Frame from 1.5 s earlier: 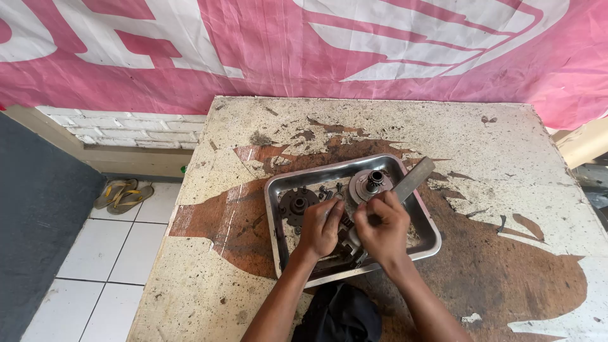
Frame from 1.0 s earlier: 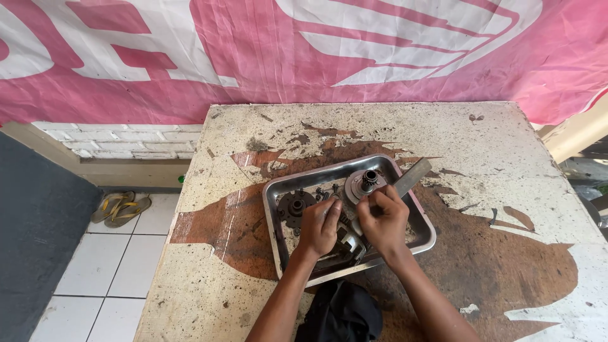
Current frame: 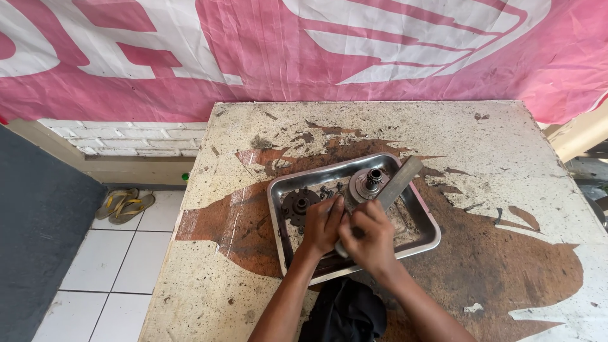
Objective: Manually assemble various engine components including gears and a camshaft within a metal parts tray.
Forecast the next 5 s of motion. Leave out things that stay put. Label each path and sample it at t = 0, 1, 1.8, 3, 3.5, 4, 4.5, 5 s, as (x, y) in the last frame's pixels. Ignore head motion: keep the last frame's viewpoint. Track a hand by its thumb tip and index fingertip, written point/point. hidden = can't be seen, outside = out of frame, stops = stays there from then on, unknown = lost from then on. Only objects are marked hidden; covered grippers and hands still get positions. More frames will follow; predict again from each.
flat metal file: (382, 202) (384, 205) (388, 200) (402, 194) (389, 199) (378, 201) (374, 210) (384, 200)
right hand: (345, 216)/(353, 231) (351, 218)/(355, 231) (355, 212)/(358, 224) (374, 198)/(378, 211) (357, 211)/(360, 223) (345, 216)/(351, 229) (332, 235)/(339, 249) (354, 215)/(357, 228)

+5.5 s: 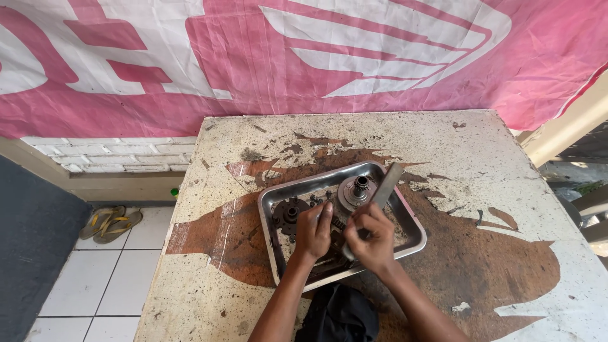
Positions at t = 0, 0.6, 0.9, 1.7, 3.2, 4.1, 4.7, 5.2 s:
flat metal file: (374, 206) (371, 212) (382, 203) (368, 209) (382, 202) (361, 211) (365, 212) (363, 218)
right hand: (348, 222)/(351, 234) (344, 229)/(348, 242) (359, 212)/(364, 226) (338, 227)/(346, 236) (347, 216)/(353, 229) (330, 229)/(337, 242) (333, 232)/(335, 244) (324, 238)/(332, 255)

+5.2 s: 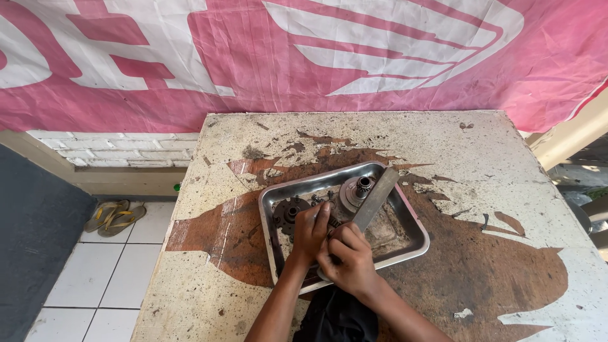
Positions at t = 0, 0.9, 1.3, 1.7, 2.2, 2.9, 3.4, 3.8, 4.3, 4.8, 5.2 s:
flat metal file: (361, 219) (382, 202) (356, 215) (369, 211) (385, 204) (368, 213) (362, 216) (382, 202) (372, 206) (367, 208) (361, 216)
right hand: (322, 240)/(330, 256) (353, 213)/(357, 228) (321, 239)/(331, 255) (338, 229)/(345, 242) (356, 216)/(360, 230) (339, 229)/(344, 241) (329, 241)/(337, 253) (359, 208)/(364, 225) (342, 222)/(349, 236) (336, 229)/(343, 240) (327, 236)/(336, 250)

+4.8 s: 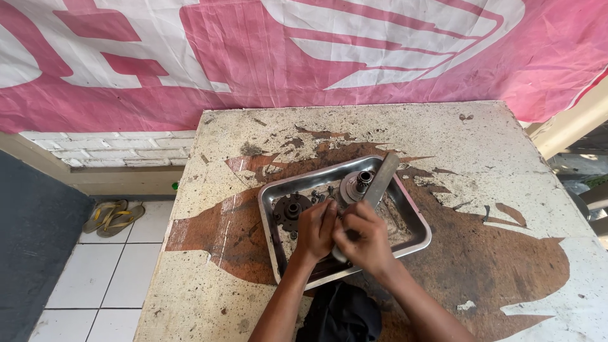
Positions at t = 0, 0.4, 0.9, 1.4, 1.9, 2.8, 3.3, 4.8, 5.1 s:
flat metal file: (368, 202) (362, 211) (386, 198) (387, 198) (382, 200) (369, 210) (363, 209) (383, 199) (371, 207)
left hand: (334, 205)/(341, 211) (335, 204)/(338, 212) (331, 202)/(338, 214) (329, 201)/(336, 215) (323, 202)/(332, 217) stops
right hand: (337, 223)/(344, 235) (328, 231)/(337, 245) (352, 210)/(358, 223) (356, 206)/(361, 221) (354, 211)/(355, 222) (339, 228)/(343, 242) (333, 233)/(338, 246) (357, 214)/(361, 227) (337, 233)/(342, 242)

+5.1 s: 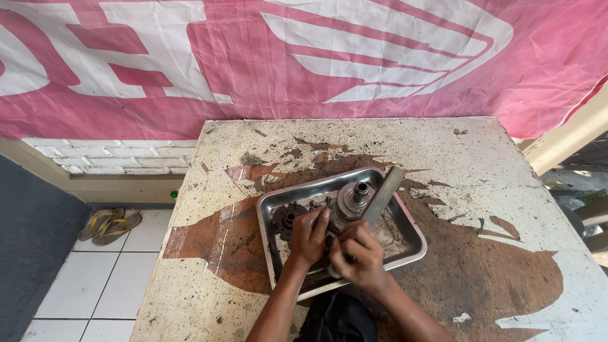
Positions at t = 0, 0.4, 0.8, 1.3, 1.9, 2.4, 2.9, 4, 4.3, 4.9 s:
flat metal file: (368, 219) (368, 223) (393, 206) (386, 210) (384, 207) (383, 204) (385, 198) (391, 203) (359, 220) (361, 219)
metal clutch shoe assembly with spring: (331, 241) (333, 244) (341, 250) (337, 247) (337, 244) (340, 242) (339, 244) (342, 245) hidden hidden
left hand: (327, 213)/(328, 231) (329, 211)/(335, 226) (332, 214)/(337, 228) (324, 213)/(330, 230) (324, 212)/(330, 225) (327, 212)/(334, 220) (324, 212)/(333, 218) (327, 211)/(336, 218) (331, 213)/(333, 217) (335, 214)/(336, 222)
right hand: (334, 243)/(338, 253) (337, 241)/(343, 256) (366, 212)/(372, 231) (358, 220)/(364, 238) (356, 216)/(363, 235) (355, 213)/(363, 231) (354, 206)/(361, 220) (363, 207)/(369, 223) (325, 238)/(333, 252) (329, 237)/(338, 252)

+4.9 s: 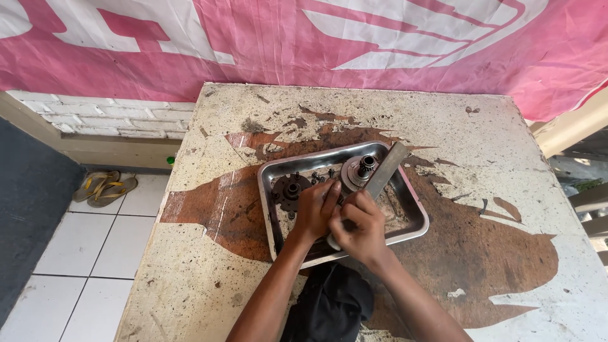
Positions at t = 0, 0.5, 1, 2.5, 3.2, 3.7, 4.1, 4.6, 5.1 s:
flat metal file: (369, 192) (370, 192) (370, 195) (386, 184) (391, 183) (378, 190) (376, 196) (390, 185) (391, 185)
right hand: (334, 208)/(342, 224) (339, 208)/(346, 221) (334, 212)/(342, 227) (356, 190)/(360, 206) (365, 184)/(370, 201) (344, 201)/(350, 217) (342, 208)/(348, 222) (361, 189)/(366, 203) (357, 193)/(362, 208)

